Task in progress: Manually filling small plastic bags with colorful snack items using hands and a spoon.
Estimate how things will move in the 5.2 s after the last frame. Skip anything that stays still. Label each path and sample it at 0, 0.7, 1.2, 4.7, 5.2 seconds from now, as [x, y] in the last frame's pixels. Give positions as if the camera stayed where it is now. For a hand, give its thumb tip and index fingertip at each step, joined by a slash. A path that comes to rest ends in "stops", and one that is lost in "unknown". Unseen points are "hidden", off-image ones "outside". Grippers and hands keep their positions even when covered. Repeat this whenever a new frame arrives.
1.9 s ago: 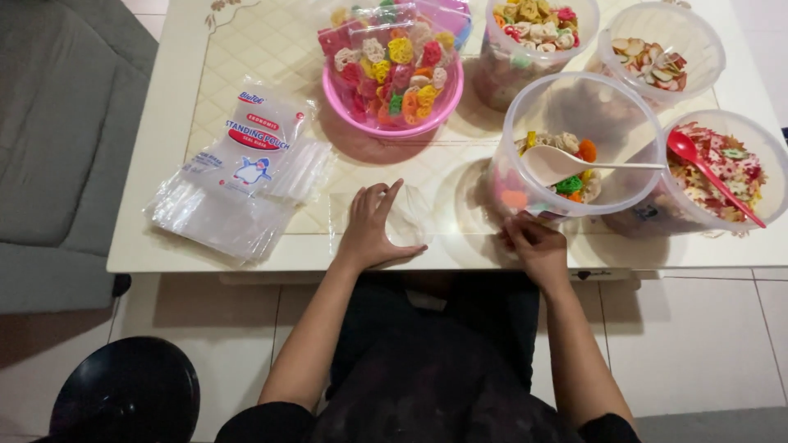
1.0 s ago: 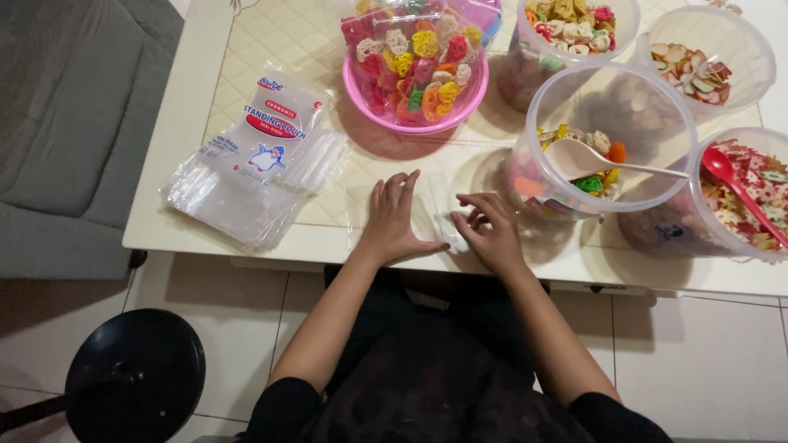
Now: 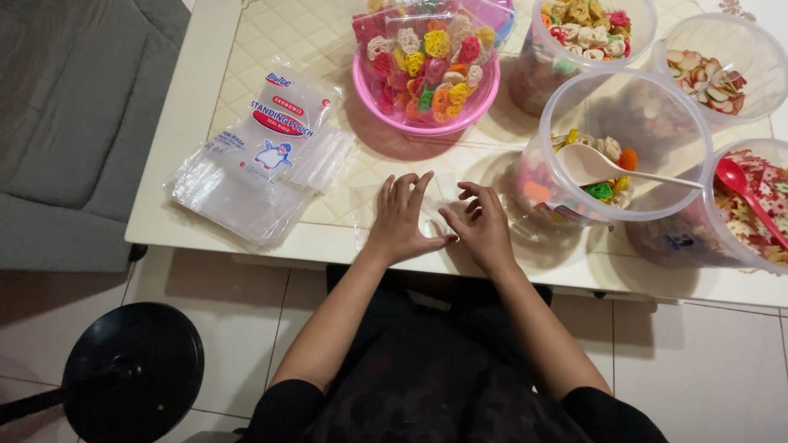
right hand: [441, 212]/[459, 187] [444, 204]/[444, 207] [446, 216]/[447, 197] [749, 249]/[743, 218] [615, 169]/[620, 167]

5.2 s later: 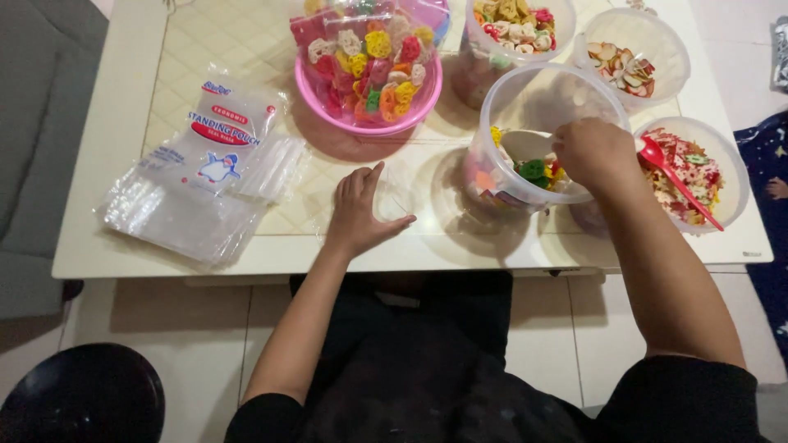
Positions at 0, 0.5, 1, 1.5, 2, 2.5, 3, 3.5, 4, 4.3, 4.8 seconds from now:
white plastic spoon: [539, 146] [528, 140] [532, 146] [525, 161] [524, 146] [538, 140] [544, 121] [564, 108] [540, 116] [475, 123] [505, 98]
white flower-shaped cracker: hidden hidden hidden hidden hidden [502, 137] [499, 111] [520, 99] [493, 113] [426, 134] [395, 174]
right hand: [554, 150]/[558, 148] [537, 156]/[555, 156] [552, 152]/[555, 148] [531, 166]/[534, 163] [539, 153]/[550, 161] [555, 147]/[587, 170] [569, 126]/[583, 152] [586, 118]/[593, 136] [568, 124]/[573, 146] [495, 124]/[520, 148] [536, 109]/[548, 125]

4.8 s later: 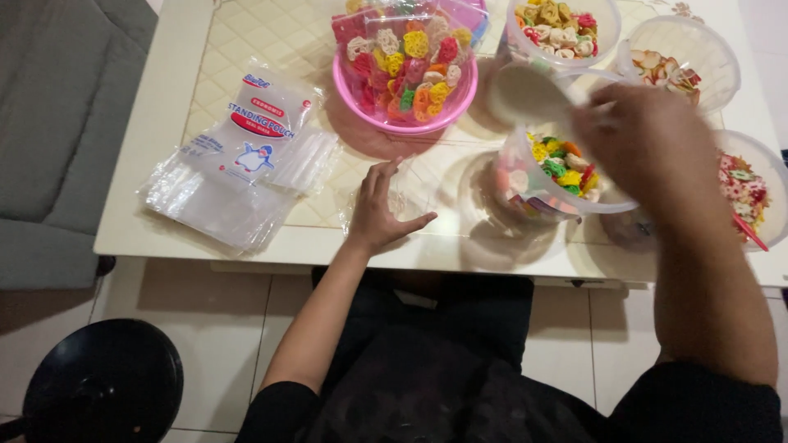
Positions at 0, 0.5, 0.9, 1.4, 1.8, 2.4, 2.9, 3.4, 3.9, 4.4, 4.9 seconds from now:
white plastic spoon: [545, 102] [580, 140] [563, 156] [558, 159] [570, 146] [494, 150] [562, 95] [557, 153] [559, 162] [590, 125] [464, 161]
white flower-shaped cracker: [427, 172] [398, 203] [398, 203] [400, 203] [399, 203] [397, 204] hidden hidden hidden hidden hidden
white flower-shaped cracker: hidden hidden hidden [521, 168] [536, 152] [460, 157] hidden hidden hidden hidden hidden
white flower-shaped cracker: hidden hidden hidden hidden hidden hidden hidden hidden hidden [552, 122] [424, 182]
right hand: [577, 115]/[588, 131] [602, 139]/[614, 150] [582, 156]/[590, 161] [578, 161]/[583, 167] [598, 152]/[603, 165] [522, 155]/[533, 151] [593, 112]/[603, 108] [576, 154]/[583, 158] [575, 162]/[591, 175] [626, 130]/[639, 145] [487, 173]/[500, 163]

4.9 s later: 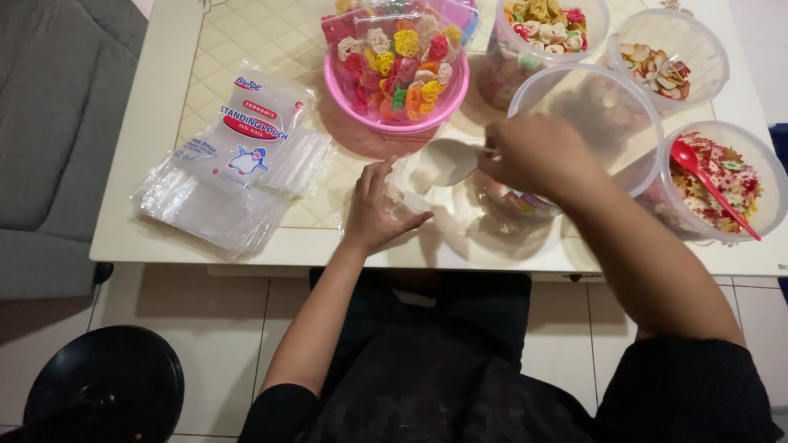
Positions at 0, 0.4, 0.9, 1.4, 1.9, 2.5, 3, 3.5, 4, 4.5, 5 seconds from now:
white plastic spoon: [458, 160] [545, 93] [557, 156] [554, 165] [560, 154] [563, 150] [514, 130] [551, 97] [560, 151] [554, 168] [552, 155]
green flower-shaped cracker: hidden hidden [516, 182] [516, 182] [517, 168] [529, 154] [475, 142] [411, 195] stops
green flower-shaped cracker: hidden hidden hidden hidden hidden hidden hidden hidden hidden [514, 187] [510, 167]
right hand: [481, 172]/[494, 161] [579, 103]/[586, 101] [574, 153]/[583, 159] [571, 165]/[581, 169] [583, 155]/[587, 166] [582, 154]/[594, 169] [538, 130]/[553, 141] [587, 110]/[593, 102] [578, 150]/[592, 154] [567, 168]/[588, 177] [571, 156]/[581, 164]

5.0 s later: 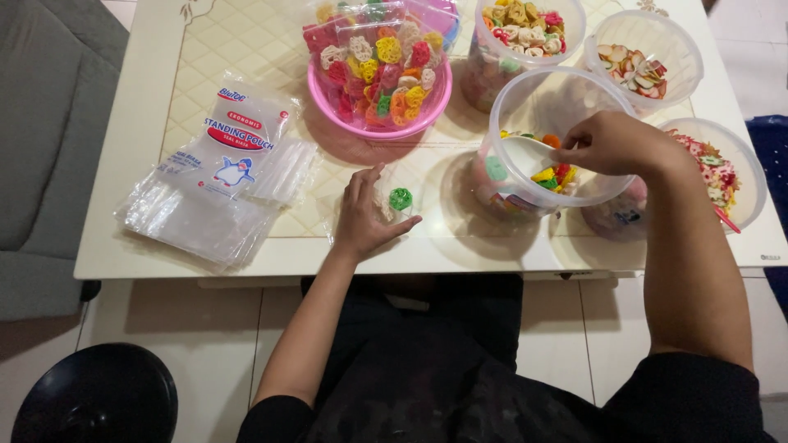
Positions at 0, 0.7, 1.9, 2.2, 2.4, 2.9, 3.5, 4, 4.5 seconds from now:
small clear plastic bag: [394, 201] [392, 202] [377, 199] [343, 203] [337, 220] [357, 197] [354, 200] [350, 202] [343, 203]
white plastic spoon: [534, 155] [565, 124] [561, 162] [540, 168] stops
green flower-shaped cracker: [400, 198] [400, 199] [375, 194] hidden hidden hidden hidden hidden hidden
green flower-shaped cracker: [495, 169] [526, 124] [391, 194] hidden hidden hidden hidden hidden hidden
left hand: [417, 221]/[382, 166] [417, 222]/[383, 167] [406, 214]/[370, 162] [307, 193]/[354, 166] [270, 206]/[356, 166] [361, 192]/[361, 176] [329, 172]/[349, 171] [358, 195]/[358, 179] [347, 193]/[348, 175]
right hand: [554, 156]/[564, 164] [590, 128]/[607, 148] [580, 170]/[591, 168] [539, 173]/[536, 152] [423, 231]/[415, 212] [370, 225]/[370, 199] [370, 216]/[365, 207] [370, 228]/[365, 217] [370, 230]/[366, 222]

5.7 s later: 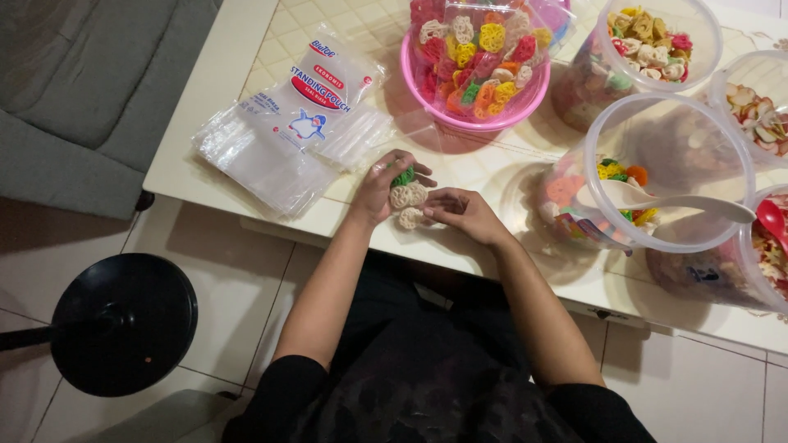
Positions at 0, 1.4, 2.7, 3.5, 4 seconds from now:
small clear plastic bag: [410, 185] [423, 184] [412, 175] stops
left hand: [409, 159]/[413, 161] [434, 156]/[438, 159] [411, 159]/[427, 166] [380, 143]/[436, 165] [392, 144]/[414, 152]
right hand: [425, 217]/[424, 200] [437, 198]/[432, 194] [435, 195]/[431, 185] [423, 217]/[424, 190] [434, 201]/[432, 193]

